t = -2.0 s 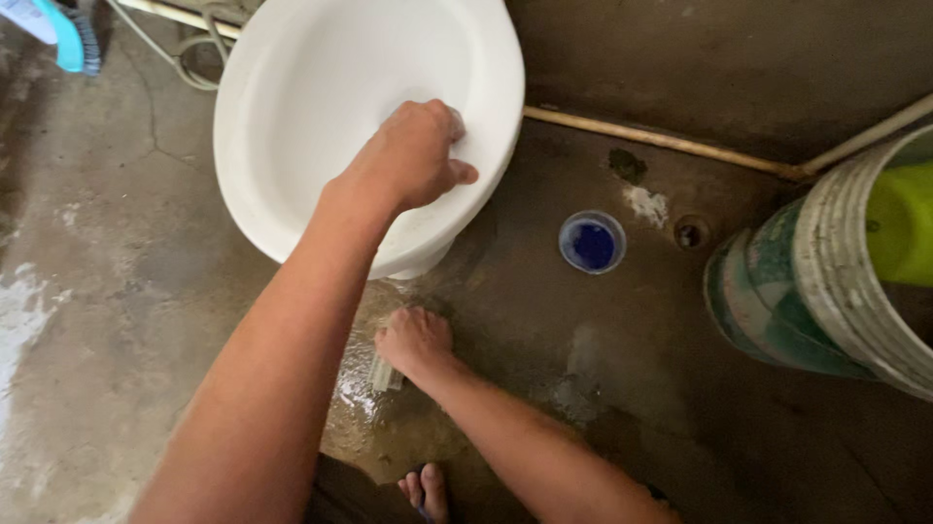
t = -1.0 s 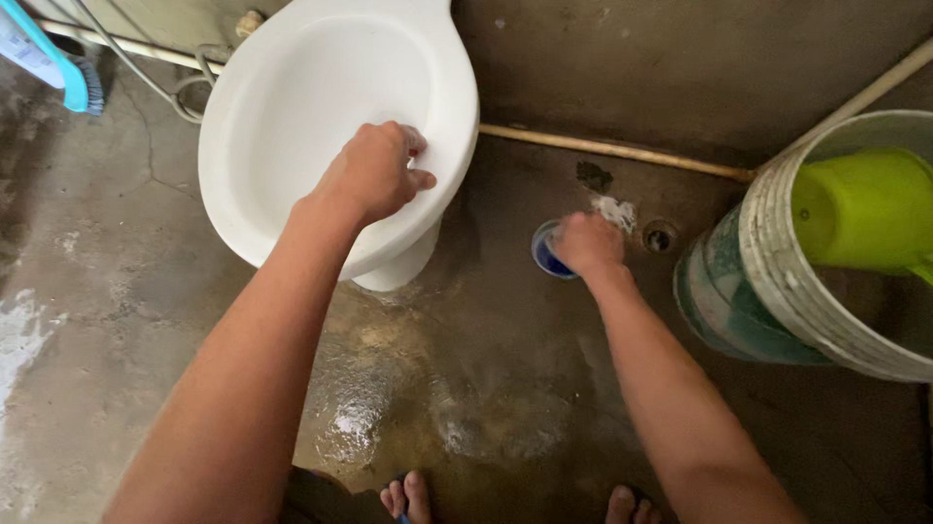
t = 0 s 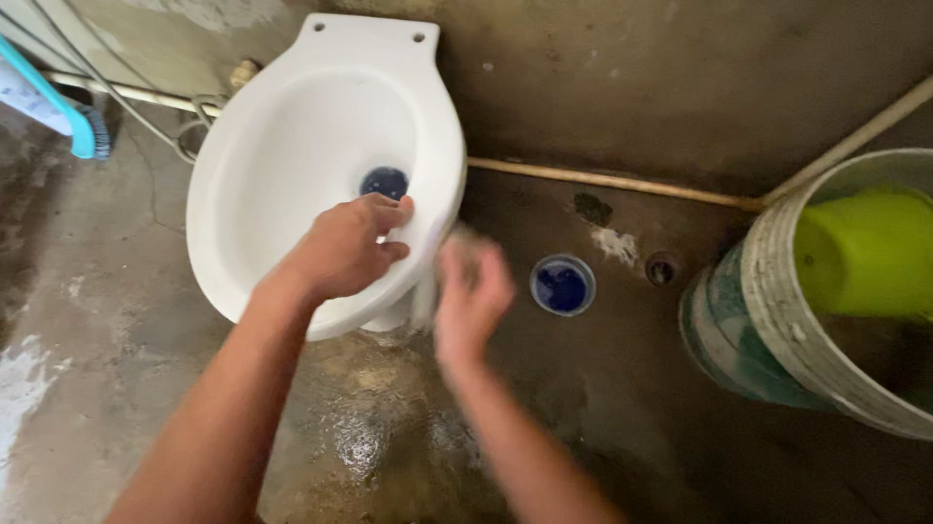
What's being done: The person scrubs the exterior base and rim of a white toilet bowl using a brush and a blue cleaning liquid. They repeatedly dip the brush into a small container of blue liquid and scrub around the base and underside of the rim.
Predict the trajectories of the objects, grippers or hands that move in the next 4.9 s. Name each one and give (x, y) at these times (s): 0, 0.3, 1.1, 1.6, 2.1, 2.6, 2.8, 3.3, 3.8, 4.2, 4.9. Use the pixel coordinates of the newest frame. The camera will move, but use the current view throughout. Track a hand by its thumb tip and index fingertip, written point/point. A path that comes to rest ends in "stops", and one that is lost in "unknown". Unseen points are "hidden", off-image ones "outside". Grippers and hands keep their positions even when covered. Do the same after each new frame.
white hand scrub brush: (430, 279) (440, 266) (472, 163) (461, 218) (476, 227) (469, 253) (421, 296) (413, 305) (406, 312) (433, 300) (454, 272)
left hand: (402, 248)/(409, 201) (405, 242)/(413, 199) (401, 247)/(409, 206) (407, 250)/(413, 206) (398, 288)/(401, 253) (402, 289)/(408, 257) (394, 285)/(398, 264) (397, 288)/(401, 257) stops
right hand: (453, 245)/(451, 245) (459, 230)/(462, 237) (494, 133)/(480, 144) (494, 197)/(478, 194) (502, 209)/(480, 209) (496, 228)/(470, 225) (466, 282)/(449, 284) (455, 248)/(440, 254) (440, 277)/(423, 290) (458, 276)/(443, 288) (468, 225)/(453, 235)

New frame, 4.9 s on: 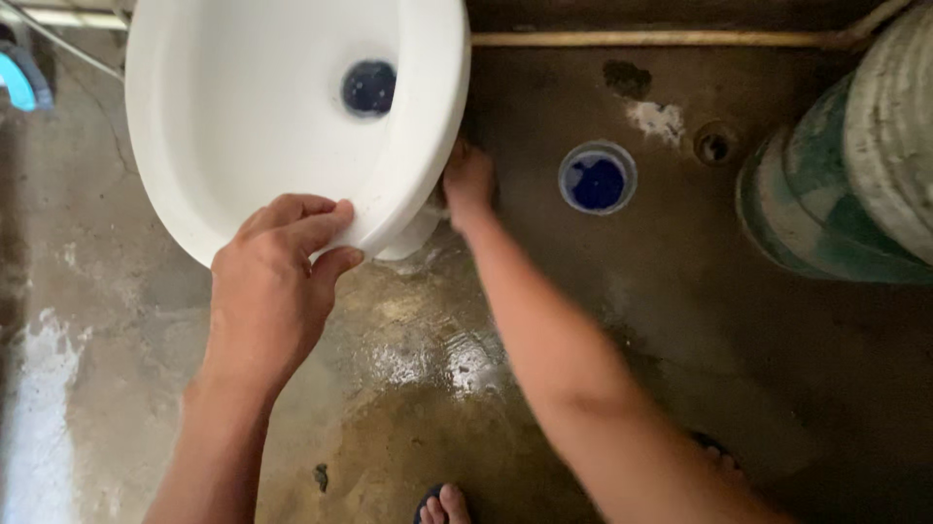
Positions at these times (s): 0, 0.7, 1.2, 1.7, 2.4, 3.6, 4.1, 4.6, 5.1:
white hand scrub brush: (439, 201) hidden hidden (408, 250) hidden (471, 197) (476, 217) (442, 220) (486, 183)
left hand: (354, 255)/(348, 211) (348, 254)/(345, 209) (343, 258)/(343, 217) (349, 261)/(346, 223) (346, 258)/(340, 219) (319, 226)/(330, 220) (329, 244)/(335, 233) (351, 275)/(310, 249) (302, 305)/(262, 268)
right hand: (447, 140)/(430, 156) (401, 205)/(390, 194) (388, 230)/(378, 225) (429, 195)/(419, 202) (427, 172)/(426, 168) (477, 235)/(470, 219) (468, 260)/(454, 249) (448, 262)/(439, 259) (473, 240)/(469, 225)

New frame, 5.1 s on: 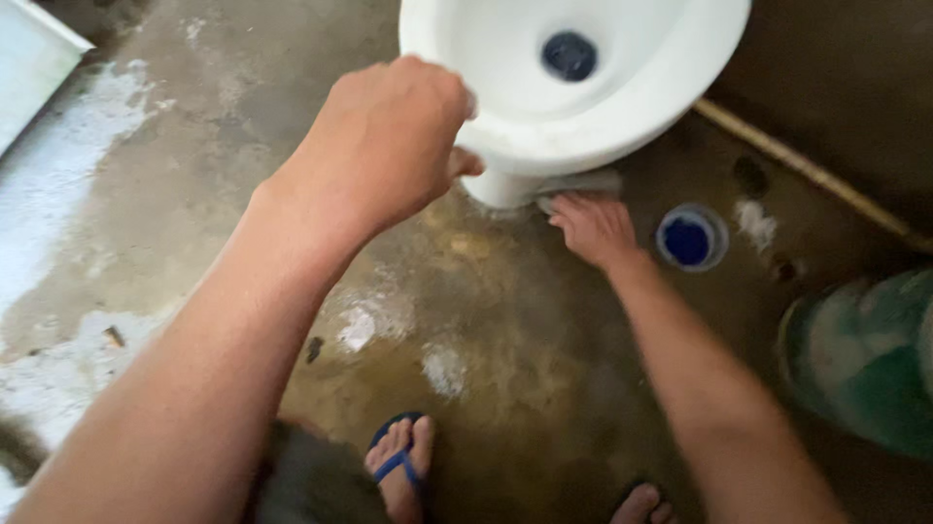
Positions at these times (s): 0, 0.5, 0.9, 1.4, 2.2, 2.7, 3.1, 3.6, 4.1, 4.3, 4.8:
white hand scrub brush: (579, 186) (501, 190) (565, 179) (595, 170) (522, 189) (552, 185) (511, 190) (441, 189) (452, 171) (522, 101) outside
left hand: (466, 170)/(453, 120) (471, 167)/(442, 140) (452, 157)/(436, 112) (468, 152)/(450, 113) (488, 136)/(467, 96) (492, 133)/(470, 95) (497, 121)/(477, 82) (483, 117)/(465, 77) (471, 64)/(452, 40) (471, 37)/(451, 15) (475, 27)/(461, 15)
right hand: (539, 226)/(540, 214) (501, 200)/(496, 181) (516, 200)/(517, 175) (544, 200)/(534, 180) (490, 219)/(480, 202) (515, 217)/(504, 207) (476, 223)/(487, 226) (412, 210)/(450, 215) (453, 196)/(475, 180) (643, 53)/(669, 79) outside

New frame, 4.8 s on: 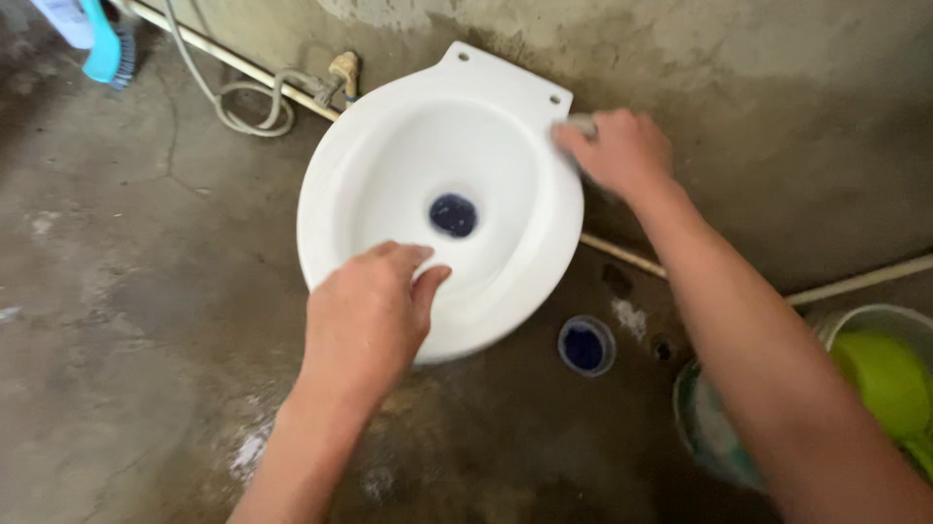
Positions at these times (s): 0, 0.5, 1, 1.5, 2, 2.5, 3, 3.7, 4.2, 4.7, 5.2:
white hand scrub brush: (580, 128) (524, 54) (541, 160) (563, 288) (462, 355) (515, 343) (472, 355) (571, 188) (554, 141) (548, 139) (571, 178)
left hand: (442, 273)/(427, 261) (505, 306)/(487, 307) (343, 221)/(333, 222) (352, 231)/(343, 231) (379, 247)/(368, 246) (468, 269)/(448, 266) (470, 300)/(456, 305) (532, 260)/(521, 216) (544, 272)/(500, 219) (538, 271)/(493, 222) (544, 265)/(495, 218)
right hand: (546, 128)/(585, 137) (507, 60)/(543, 71) (523, 176)/(575, 213) (525, 309)/(548, 311) (435, 377)/(454, 372) (483, 366)/(493, 357) (464, 354)/(466, 353) (591, 151)/(570, 166) (569, 101)/(547, 123) (571, 103)/(545, 125) (599, 140)/(560, 160)

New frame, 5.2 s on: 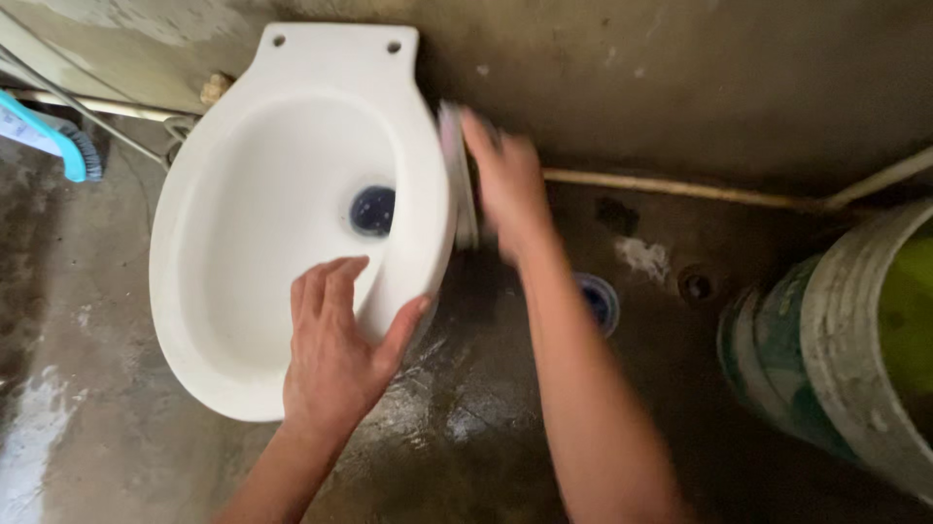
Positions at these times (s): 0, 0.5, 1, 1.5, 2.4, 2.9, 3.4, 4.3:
white hand scrub brush: (459, 175) (456, 243) (456, 286) (505, 242) (424, 367) (411, 366) (397, 364) (403, 357)
left hand: (423, 310)/(358, 265) (387, 295)/(366, 278) (392, 347)/(379, 329) (403, 349)/(388, 331) (430, 351)/(422, 333) (419, 356)/(425, 333) (416, 353)/(418, 335) (411, 351)/(416, 337)
right hand: (469, 121)/(448, 153) (484, 207)/(457, 242) (492, 264)/(455, 273) (504, 213)/(523, 217) (476, 348)/(463, 326) (464, 334)/(443, 316) (432, 327)/(411, 326) (437, 311)/(425, 320)

